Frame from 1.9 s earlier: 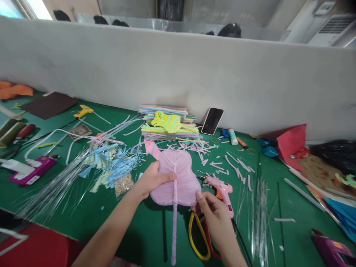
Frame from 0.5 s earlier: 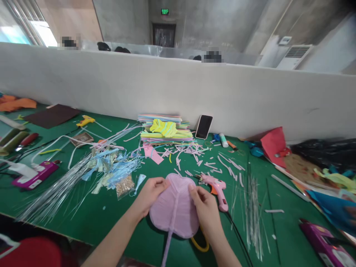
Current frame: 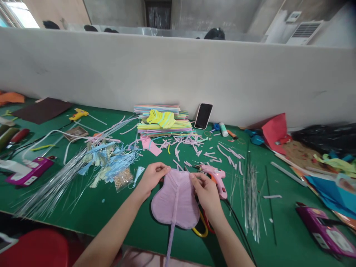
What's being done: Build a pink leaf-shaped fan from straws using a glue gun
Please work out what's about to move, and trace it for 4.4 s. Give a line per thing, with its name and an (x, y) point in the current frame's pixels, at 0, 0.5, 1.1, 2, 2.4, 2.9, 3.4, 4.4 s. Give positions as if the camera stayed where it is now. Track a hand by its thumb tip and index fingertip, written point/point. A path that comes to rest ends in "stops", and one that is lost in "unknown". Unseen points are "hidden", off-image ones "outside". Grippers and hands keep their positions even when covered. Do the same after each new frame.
pink leaf-shaped fan: (176, 200) (176, 194) (170, 189) (170, 185) (170, 184) (169, 183) (170, 179) (170, 179)
left hand: (172, 168)/(168, 172) (160, 159)/(163, 172) (152, 171)/(171, 173) (164, 172)/(171, 168) (164, 171)/(170, 174) (167, 173)/(170, 173) (170, 167)/(171, 164) (167, 161)/(168, 166)
right hand: (191, 174)/(189, 178) (190, 168)/(187, 171) (174, 172)/(170, 168) (201, 168)/(197, 177) (184, 177)/(186, 183) (173, 174)/(172, 176) (176, 170)/(171, 170) (177, 170)/(173, 170)

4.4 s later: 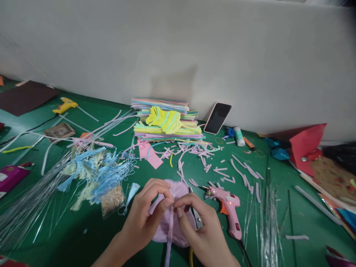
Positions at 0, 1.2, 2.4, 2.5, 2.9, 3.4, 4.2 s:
pink leaf-shaped fan: (172, 215) (172, 214) (171, 211) (171, 209) stops
pink glue gun: (228, 202) (228, 202) (228, 202) (228, 202) (228, 202) (229, 200) (240, 183)
left hand: (168, 198)/(169, 205) (168, 205)/(161, 210) (147, 183)/(142, 198) (149, 184)/(141, 201) (148, 182)/(150, 188) (148, 181)/(152, 184) (149, 138)/(149, 141)
right hand: (181, 210)/(176, 212) (181, 214)/(189, 230) (174, 207)/(172, 213) (177, 203)/(174, 209) (220, 190)/(214, 195) (229, 212)/(236, 219) (234, 186)/(240, 183)

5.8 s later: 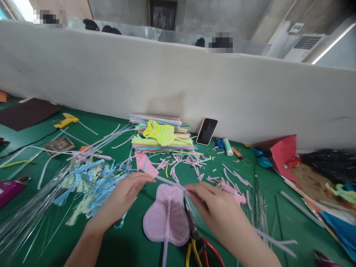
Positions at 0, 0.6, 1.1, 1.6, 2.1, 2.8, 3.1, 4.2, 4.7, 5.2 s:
pink leaf-shaped fan: (168, 217) (168, 222) (176, 206) (180, 178) (186, 178) (186, 176) (186, 175) (192, 173) (189, 173) (172, 148)
long pink fuzzy straw: (214, 206) (271, 190) (234, 164) (248, 147) (244, 147) (239, 146) (242, 147) (247, 163) (248, 155) (231, 152)
left hand: (147, 179)/(157, 182) (169, 195)/(167, 188) (184, 180)/(183, 177) (186, 158)/(185, 157) (189, 159)/(187, 160) (190, 157)/(188, 157) (188, 156)/(187, 158) (194, 159)/(191, 158) (184, 155)/(186, 151) (159, 134)/(156, 134)
right hand: (191, 191)/(185, 189) (230, 184)/(227, 179) (222, 163)/(218, 165) (214, 146)/(217, 146) (209, 147)/(214, 146) (195, 152)/(194, 153) (192, 153)/(192, 153) (195, 154)/(195, 154) (210, 150)/(210, 151) (193, 158)/(194, 160)

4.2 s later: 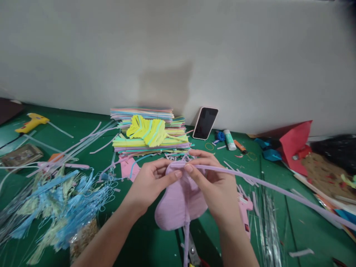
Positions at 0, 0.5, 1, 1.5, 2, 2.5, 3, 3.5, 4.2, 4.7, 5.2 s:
pink leaf-shaped fan: (184, 198) (180, 193) (155, 160) (159, 155) (174, 137) (177, 136) (171, 139) (161, 138) (164, 135) (164, 134) (168, 135)
long pink fuzzy straw: (267, 184) (268, 169) (240, 163) (256, 180) (261, 188) (275, 195) (266, 203) (242, 171) (215, 171) (229, 163) (201, 158)
left hand: (187, 174)/(183, 168) (174, 165)/(176, 157) (136, 140)/(133, 138) (128, 141)/(141, 138) (172, 162)/(172, 159) (172, 159)/(173, 150) (176, 165)/(169, 145) (170, 157)/(162, 146) (172, 160)/(151, 140) (174, 162)/(153, 140) (177, 165)/(154, 140)
right hand: (187, 166)/(188, 166) (209, 158)/(208, 160) (186, 171)/(187, 173) (192, 167)/(195, 171) (201, 163)/(202, 166) (191, 166)/(193, 169) (184, 172)/(185, 174) (199, 166)/(201, 165) (179, 165)/(178, 167) (186, 163)/(183, 170) (193, 163)/(187, 166)

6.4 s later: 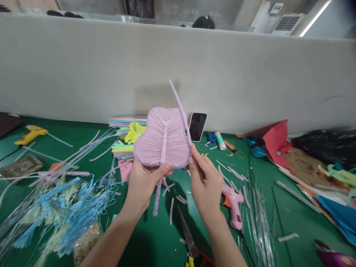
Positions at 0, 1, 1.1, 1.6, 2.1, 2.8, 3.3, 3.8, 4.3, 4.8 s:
pink leaf-shaped fan: (164, 139) (170, 144) (170, 144) (171, 145) (176, 149) (162, 173) (163, 234) (149, 219) (163, 230) (163, 232)
long pink fuzzy straw: (190, 141) (195, 142) (194, 142) (195, 144) (201, 145) (182, 172) (176, 220) (221, 227) outside outside
left hand: (173, 162)/(159, 144) (175, 168)/(162, 149) (176, 169)/(164, 150) (176, 169)/(165, 151) (177, 174)/(166, 153) (159, 188)/(151, 177) (166, 206)/(162, 195) (145, 195)/(144, 187) (165, 201)/(163, 192) (168, 210)/(162, 196)
right hand: (191, 160)/(189, 144) (196, 161)/(194, 142) (197, 162)/(193, 143) (196, 153)/(193, 148) (198, 152)/(194, 150) (179, 171)/(176, 171) (178, 209)/(178, 214) (212, 209)/(213, 213) (169, 204)/(165, 200) (168, 205)/(167, 204)

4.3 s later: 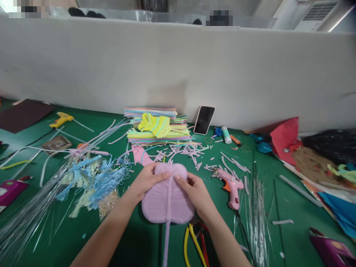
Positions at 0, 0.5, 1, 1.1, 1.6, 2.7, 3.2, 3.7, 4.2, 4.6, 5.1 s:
pink leaf-shaped fan: (169, 196) (170, 197) (170, 199) (170, 200) (171, 196) (165, 181) (162, 183) (160, 185) (159, 186) (159, 186) (162, 186)
long pink fuzzy straw: (243, 248) (243, 248) hidden hidden hidden (207, 208) (174, 214) (171, 214) (170, 213) (171, 213) (170, 210)
left hand: (172, 174)/(170, 170) (174, 181)/(169, 172) (175, 180)/(169, 171) (175, 180)/(170, 169) (173, 182)/(172, 177) (160, 166)/(160, 168) (162, 169)/(161, 168) (160, 165)/(160, 168) (160, 165)/(158, 167) (158, 164)/(157, 168) (158, 165)/(158, 165)
right hand: (176, 176)/(172, 176) (175, 177)/(173, 179) (172, 179)/(171, 180) (172, 179)/(171, 180) (179, 174)/(177, 174) (197, 175)/(198, 174) (164, 178)/(166, 186) (161, 178)/(163, 187) (161, 177)/(162, 186) (163, 183)/(162, 180) (168, 201)/(164, 187)

